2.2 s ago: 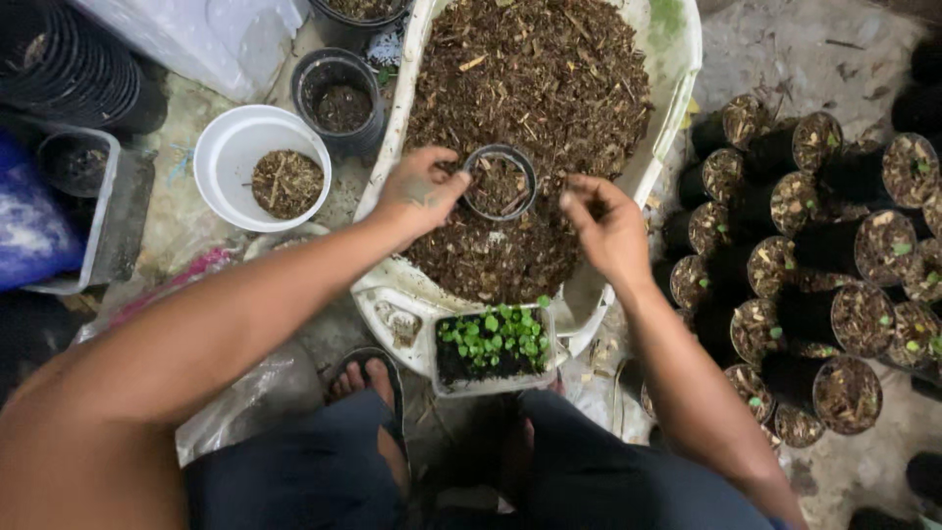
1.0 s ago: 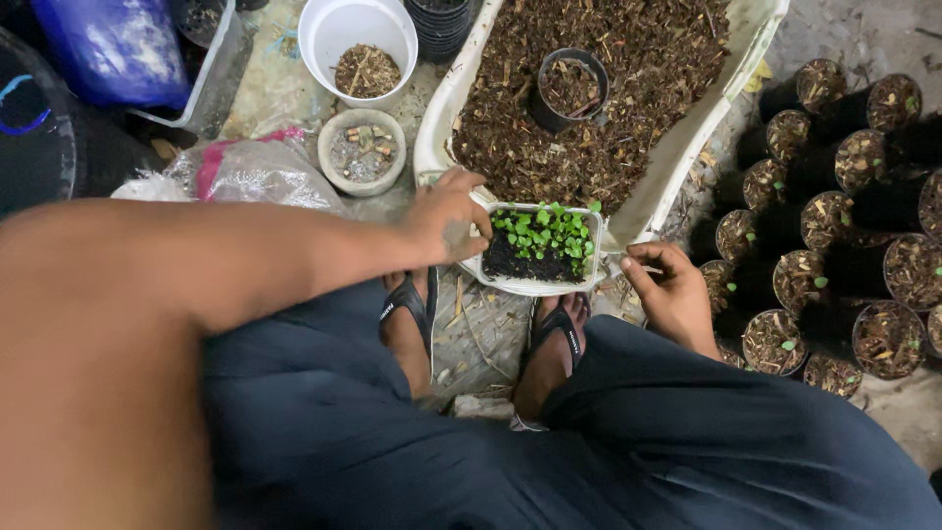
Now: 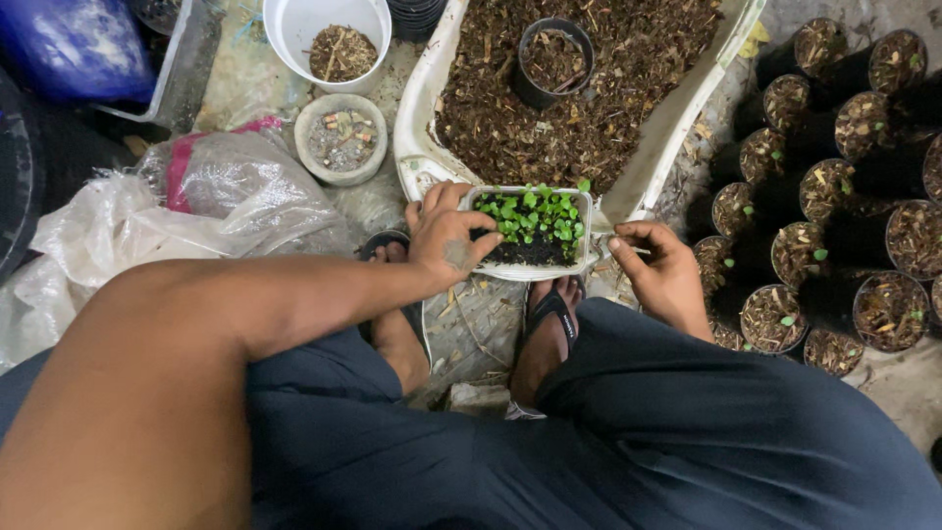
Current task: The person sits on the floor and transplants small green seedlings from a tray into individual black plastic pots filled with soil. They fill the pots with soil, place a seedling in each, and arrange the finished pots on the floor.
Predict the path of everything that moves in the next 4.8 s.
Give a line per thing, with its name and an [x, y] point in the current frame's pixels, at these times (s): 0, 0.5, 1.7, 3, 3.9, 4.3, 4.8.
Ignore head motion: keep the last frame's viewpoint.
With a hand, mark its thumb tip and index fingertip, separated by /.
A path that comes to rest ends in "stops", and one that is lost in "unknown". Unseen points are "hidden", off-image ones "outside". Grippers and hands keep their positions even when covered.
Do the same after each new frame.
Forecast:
small green seedling: [496, 233] [492, 231] [545, 8] [553, 40] [569, 30] [560, 24] [561, 24]
left hand: [498, 244]/[492, 231] [489, 245]/[486, 234] [544, 31]/[538, 30] [548, 56]/[542, 50] [558, 43]/[556, 30] [556, 40]/[551, 36] [556, 42]/[548, 40]
right hand: [613, 244]/[618, 233] [615, 243]/[619, 232] [584, 91]/[584, 46] [593, 127]/[591, 104] [560, 14]/outside [576, 81]/[584, 43] [599, 119]/[600, 94]

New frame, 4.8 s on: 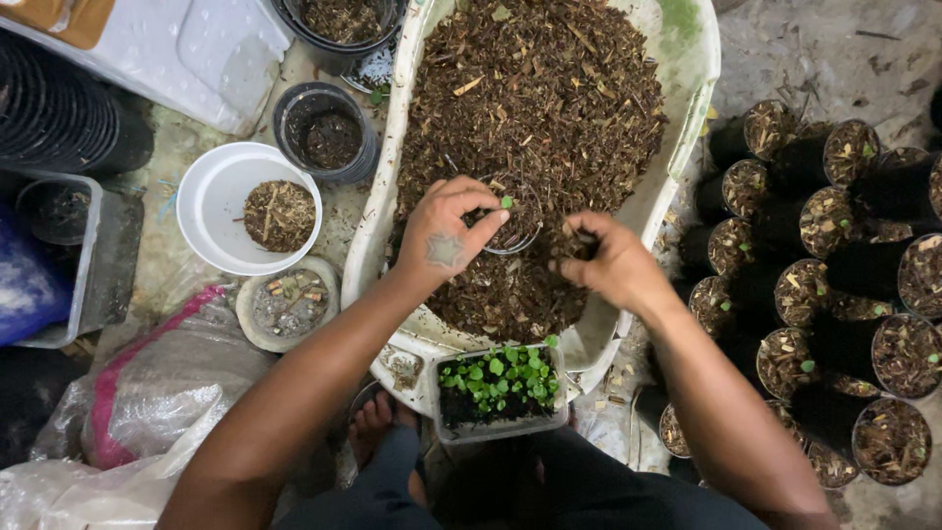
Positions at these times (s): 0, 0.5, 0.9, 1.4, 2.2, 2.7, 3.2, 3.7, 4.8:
left hand: [503, 218]/[495, 210] [502, 215]/[494, 206] [503, 213]/[497, 204] [502, 222]/[495, 212] [500, 229]/[495, 218] [467, 223]/[453, 194] [463, 222]/[467, 191] [492, 210]/[490, 188] [482, 191]/[476, 185]
right hand: [561, 274]/[559, 243] [555, 246]/[520, 216] [522, 266]/[504, 236] [551, 213]/[560, 181] [527, 210]/[515, 195] [549, 265]/[544, 230] [528, 202]/[501, 174] [515, 213]/[507, 190] [515, 202]/[501, 191]

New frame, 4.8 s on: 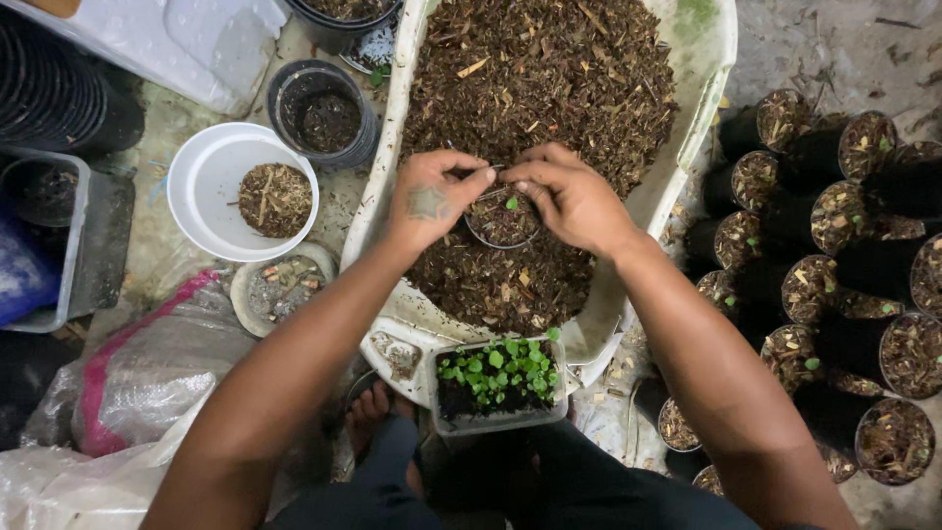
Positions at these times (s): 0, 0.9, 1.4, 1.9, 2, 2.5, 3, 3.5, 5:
left hand: [489, 177]/[482, 171] [511, 218]/[501, 193] [506, 213]/[501, 196] [484, 238]/[482, 205] [491, 250]/[487, 218] [494, 227]/[488, 193] [477, 211]/[461, 181] [496, 240]/[488, 198] [492, 196]/[479, 177]
right hand: [523, 189]/[508, 177] [556, 261]/[557, 225] [562, 232]/[523, 194] [498, 246]/[486, 219] [506, 247]/[493, 224] [524, 241]/[511, 220] [543, 244]/[512, 218] [516, 235]/[520, 197] [510, 202]/[517, 177]

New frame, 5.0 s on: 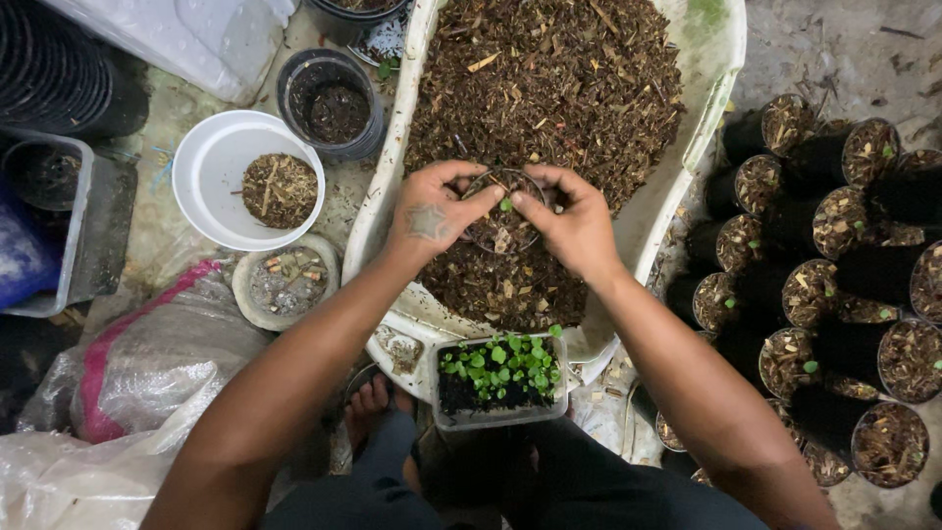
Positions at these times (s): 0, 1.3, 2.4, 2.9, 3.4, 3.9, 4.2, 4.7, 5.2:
small black plastic pot: [503, 211] [506, 207] [508, 208] [504, 207] [505, 206] [517, 204] [538, 202] [562, 254] [558, 248]
small green seedling: [505, 205] [510, 201] [509, 200] [509, 200] [507, 196] [522, 194] [544, 184] [574, 249] [563, 240]
left hand: [503, 193]/[489, 173] [504, 239]/[464, 182] [509, 244]/[507, 224] [499, 242]/[501, 222] [499, 234]/[473, 182] [509, 251]/[474, 183] [532, 264]/[470, 171] [567, 314]/[532, 272] [552, 327]/[527, 195]
right hand: [520, 200]/[527, 175] [561, 224]/[590, 194] [548, 249]/[530, 225] [557, 256]/[520, 221] [542, 268]/[517, 239] [551, 213]/[553, 187] [624, 220]/[631, 163] [660, 286]/[609, 193] [721, 254]/[656, 160]

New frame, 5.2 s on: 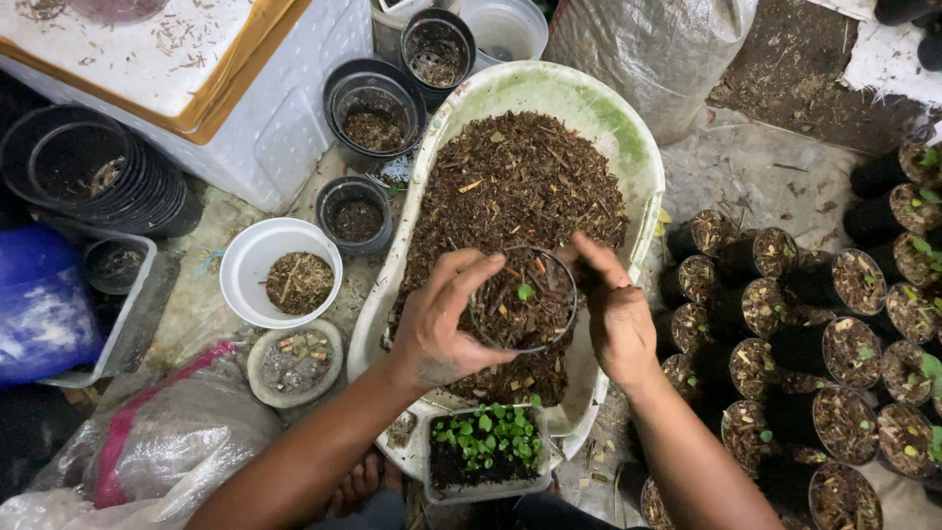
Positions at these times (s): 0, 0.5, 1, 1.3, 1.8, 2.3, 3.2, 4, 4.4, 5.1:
small black plastic pot: [523, 300] [544, 278] [770, 298] outside outside [647, 524] [650, 510] stops
small green seedling: [524, 291] [548, 260] [769, 273] outside outside [632, 510] [645, 498] hidden hidden hidden
left hand: [523, 363]/[497, 258] [544, 331]/[544, 246] [529, 300]/[556, 231] [455, 301]/[476, 256] [436, 353]/[447, 319] [435, 370]/[454, 331] [428, 352]/[428, 327] [459, 338]/[411, 289] [480, 302]/[403, 288] [469, 268]/[454, 289]
right hand: [625, 293]/[582, 239] [592, 287]/[581, 273] [811, 324]/[798, 314] outside outside outside outside [565, 326]/[565, 343] [544, 319]/[516, 339] [545, 268]/[505, 283]

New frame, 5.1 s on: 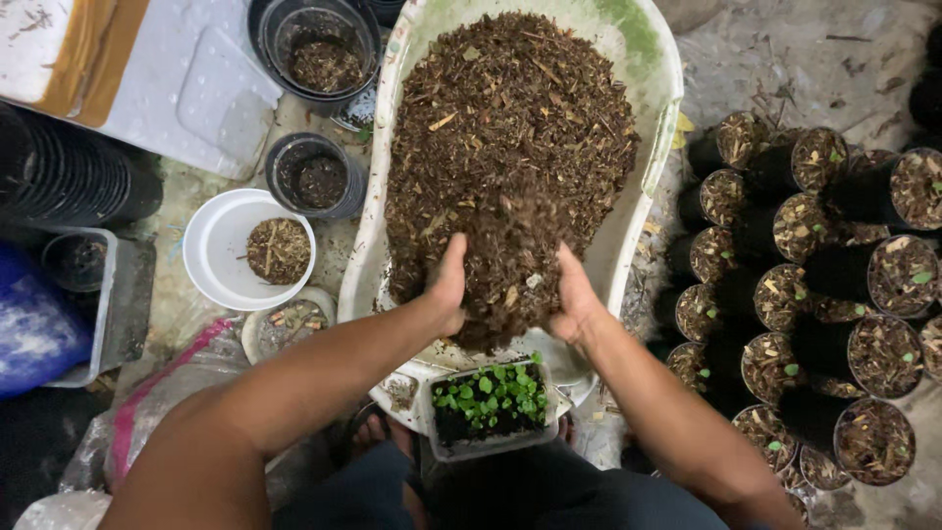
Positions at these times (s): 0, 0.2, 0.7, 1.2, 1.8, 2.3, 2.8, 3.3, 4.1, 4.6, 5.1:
left hand: [463, 235]/[453, 254] [472, 232]/[499, 249] [445, 230]/[390, 228] [457, 211]/[400, 224] [466, 203]/[456, 228] [435, 239]/[410, 238] [475, 207]/[401, 219] [474, 206]/[423, 224] [457, 266]/[426, 239] [470, 219]/[470, 215] [305, 132]/[306, 105]
right hand: [550, 233]/[506, 252] [568, 192]/[535, 207] [597, 118]/[624, 111] [564, 204]/[594, 212] [581, 210]/[527, 227] [606, 165]/[567, 153] [557, 278]/[526, 290] [559, 229]/[508, 239] [564, 130]/[565, 103] [468, 264]/[465, 205] [517, 201]/[535, 166]

